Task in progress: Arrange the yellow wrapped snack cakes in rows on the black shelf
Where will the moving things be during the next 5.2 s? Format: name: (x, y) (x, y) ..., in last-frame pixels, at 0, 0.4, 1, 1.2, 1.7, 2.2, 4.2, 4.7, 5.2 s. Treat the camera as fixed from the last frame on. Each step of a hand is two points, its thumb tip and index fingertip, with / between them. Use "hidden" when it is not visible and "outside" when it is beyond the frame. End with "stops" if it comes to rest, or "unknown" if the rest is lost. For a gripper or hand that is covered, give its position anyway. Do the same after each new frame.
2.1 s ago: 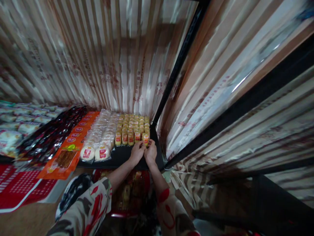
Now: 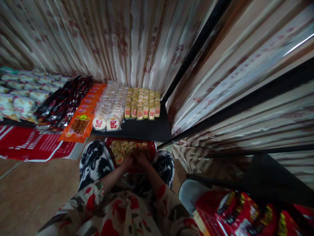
yellow wrapped snack cake: hidden (137, 150) (139, 149) (139, 144) (134, 127) (128, 115) stops
left hand: (133, 160)/(136, 155) (132, 150)/(131, 148) (137, 150)/(137, 145) (137, 148)/(136, 144) (129, 135)/(128, 130) (128, 128)/(130, 121) (123, 161)/(126, 159) (125, 154)/(127, 151) (128, 151)/(129, 144)

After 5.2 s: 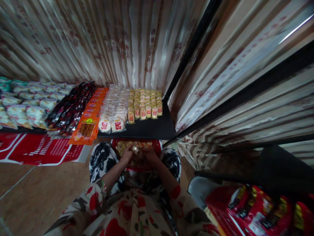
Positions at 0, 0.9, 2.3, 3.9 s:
yellow wrapped snack cake: (136, 150) (141, 151) (141, 143) (138, 118)
left hand: (134, 151)/(134, 144) (135, 151)/(135, 144) (135, 143)/(135, 146) (138, 124)/(140, 119)
right hand: (142, 154)/(140, 153) (147, 148)/(144, 145) (147, 142)/(147, 141) (139, 122)/(138, 120)

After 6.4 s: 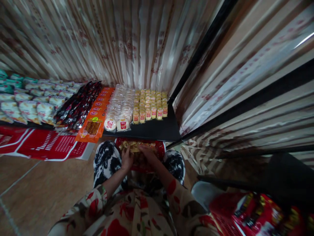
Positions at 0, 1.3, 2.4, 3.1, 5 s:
yellow wrapped snack cake: (134, 149) (145, 145) (156, 120) (156, 117) (154, 117)
left hand: (132, 154)/(131, 147) (142, 141)/(139, 135) (153, 125)/(155, 121) (152, 125)/(155, 121) unknown

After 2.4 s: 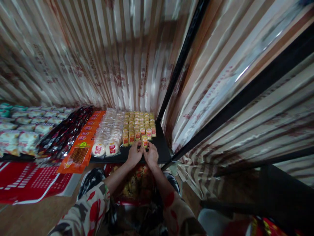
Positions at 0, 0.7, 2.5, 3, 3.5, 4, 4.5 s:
yellow wrapped snack cake: hidden hidden hidden (135, 179) (136, 175) (137, 166) (138, 149)
right hand: (145, 148)/(147, 143) (145, 143)/(145, 141) (133, 182)/(132, 178) (139, 176)/(139, 181) (140, 166)/(139, 174) (141, 159)/(140, 166) (139, 153)/(140, 150)

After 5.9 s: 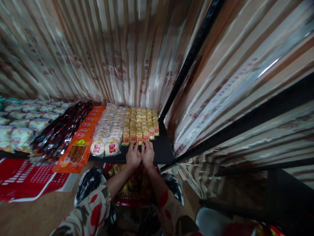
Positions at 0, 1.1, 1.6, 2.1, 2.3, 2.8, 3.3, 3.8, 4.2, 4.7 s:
yellow wrapped snack cake: hidden hidden hidden hidden hidden hidden (136, 166) (143, 162) (141, 162) (145, 158)
left hand: (137, 151)/(139, 142) (135, 167)/(140, 167) (121, 189)/(124, 181) (121, 185)/(123, 181) (121, 184)/(123, 180) (127, 174)/(126, 170) (134, 168)/(132, 162) (142, 170)/(140, 162) (137, 170)/(138, 165) (145, 168)/(143, 159)
right hand: (144, 144)/(142, 140) (142, 158)/(141, 153) (127, 188)/(125, 185) (127, 188)/(124, 188) (127, 185)/(124, 183) (131, 176)/(127, 175) (136, 178)/(136, 170) (147, 173)/(145, 164) (150, 176)/(142, 167) (152, 167)/(155, 157)

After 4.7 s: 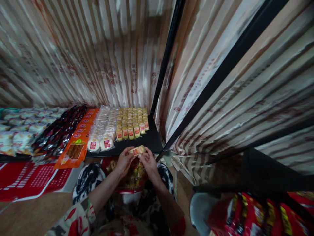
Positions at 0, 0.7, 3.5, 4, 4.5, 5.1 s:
yellow wrapped snack cake: (138, 151) (148, 140) (143, 131) stops
left hand: (135, 154)/(134, 148) (143, 147)/(146, 142) (116, 164)/(115, 164) unknown
right hand: (141, 154)/(144, 147) (148, 141)/(150, 135) (118, 170)/(116, 163) (121, 165)/(122, 166) (129, 164)/(128, 165) (131, 163)/(132, 159)

